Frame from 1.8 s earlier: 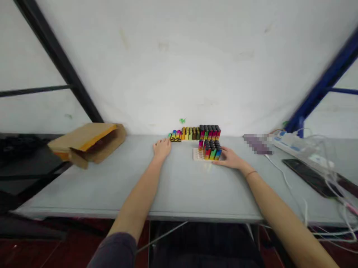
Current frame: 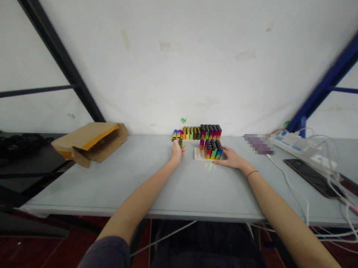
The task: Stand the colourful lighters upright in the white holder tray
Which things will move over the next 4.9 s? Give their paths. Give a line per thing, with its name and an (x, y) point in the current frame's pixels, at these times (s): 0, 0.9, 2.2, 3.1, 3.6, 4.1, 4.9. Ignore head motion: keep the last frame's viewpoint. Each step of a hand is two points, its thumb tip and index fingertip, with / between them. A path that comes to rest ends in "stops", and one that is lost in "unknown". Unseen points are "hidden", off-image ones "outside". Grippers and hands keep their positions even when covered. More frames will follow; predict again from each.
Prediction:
green gradient lighter: (181, 143) (180, 143) (202, 146) stops
blue gradient lighter: (175, 134) (175, 134) (175, 134) (171, 130) (176, 136) (183, 144) (180, 144)
left hand: (177, 137)/(180, 146) (177, 136)/(180, 146) (199, 147)/(204, 143) (172, 132)/(172, 133) (184, 133)/(183, 138) (181, 133)/(183, 146) (177, 133)/(180, 146)

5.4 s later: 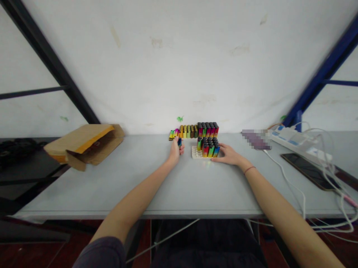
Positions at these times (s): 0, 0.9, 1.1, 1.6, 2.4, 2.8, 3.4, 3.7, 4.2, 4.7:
blue gradient lighter: (180, 142) (196, 146) (197, 147) (198, 145) stops
magenta-yellow gradient lighter: (176, 132) (176, 132) (176, 132) (176, 132) (176, 132) (177, 131) (179, 127) (183, 138) (183, 144) (177, 144)
left hand: (179, 133)/(182, 141) (198, 147)/(199, 145) (198, 148)/(200, 144) (196, 147)/(197, 142) (173, 131)/(173, 135) (177, 134)/(175, 135) (180, 126)/(179, 130) (179, 130)/(183, 137) (179, 132)/(185, 142) (174, 138)/(178, 146)

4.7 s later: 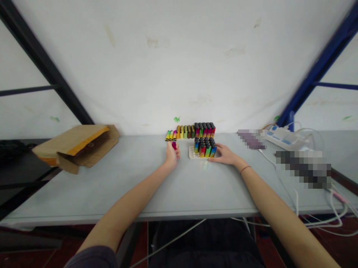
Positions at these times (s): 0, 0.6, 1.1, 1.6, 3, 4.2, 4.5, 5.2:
magenta-yellow gradient lighter: (174, 145) (174, 146) (180, 142) (195, 149) stops
green gradient lighter: (168, 136) (168, 136) (168, 136) (168, 136) (168, 135) (175, 140) (179, 143) (174, 144)
left hand: (171, 139)/(175, 147) (171, 139)/(175, 147) (181, 137)/(183, 141) (195, 150)/(197, 146) (168, 135)/(169, 139) (179, 134)/(178, 139) (178, 134)/(181, 145) (171, 138)/(175, 146)

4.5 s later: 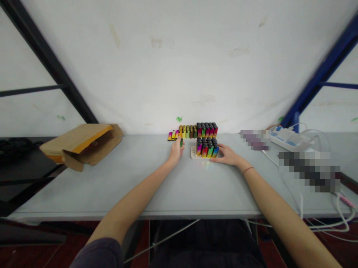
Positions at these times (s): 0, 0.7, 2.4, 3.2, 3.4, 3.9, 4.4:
green gradient lighter: (181, 143) (176, 143) (198, 150) stops
magenta-yellow gradient lighter: (170, 136) (170, 136) (170, 136) (171, 134) (169, 137) (167, 139) (177, 139)
left hand: (180, 133)/(183, 144) (173, 138)/(177, 146) (199, 152)/(198, 149) (171, 139)/(171, 135) (170, 138)/(168, 141) (166, 139)/(167, 142) (174, 131)/(180, 137)

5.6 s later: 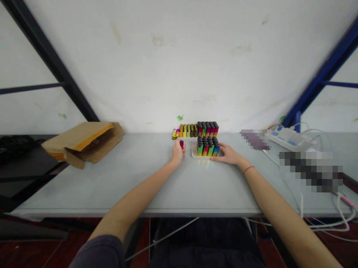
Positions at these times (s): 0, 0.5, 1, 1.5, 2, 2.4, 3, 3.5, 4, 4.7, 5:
magenta-yellow gradient lighter: (182, 144) (181, 144) (185, 139) (192, 142) stops
shiny yellow-silver lighter: (174, 134) (174, 134) (174, 134) (174, 134) (174, 134) (174, 133) (172, 137) (170, 141) (174, 148) (181, 144) (178, 142)
left hand: (178, 135)/(182, 146) (178, 137)/(181, 145) (188, 136)/(187, 137) (193, 142)/(194, 140) (191, 143)/(195, 137) (175, 138)/(175, 130) (173, 138)/(174, 136) (168, 145)/(171, 141) (176, 150)/(173, 148) (182, 132)/(182, 139) (175, 133)/(178, 143)

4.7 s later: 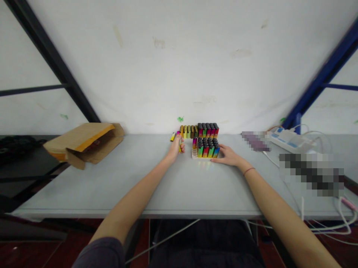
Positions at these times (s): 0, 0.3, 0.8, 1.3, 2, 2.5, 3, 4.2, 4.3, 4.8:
shiny yellow-silver lighter: (181, 145) (178, 143) (177, 144) (177, 144) (185, 143) (190, 145) (194, 146) stops
shiny yellow-silver lighter: (173, 137) (173, 137) (173, 137) (173, 137) (173, 137) (173, 137) (173, 137) (169, 144) (170, 142) (183, 141)
left hand: (182, 133)/(182, 140) (175, 134)/(178, 144) (173, 136)/(177, 144) (173, 136)/(177, 144) (191, 143)/(190, 141) (193, 146)/(192, 139) (192, 146)/(195, 138) (170, 145)/(168, 145) (171, 144)/(170, 142) (188, 141)/(187, 142)

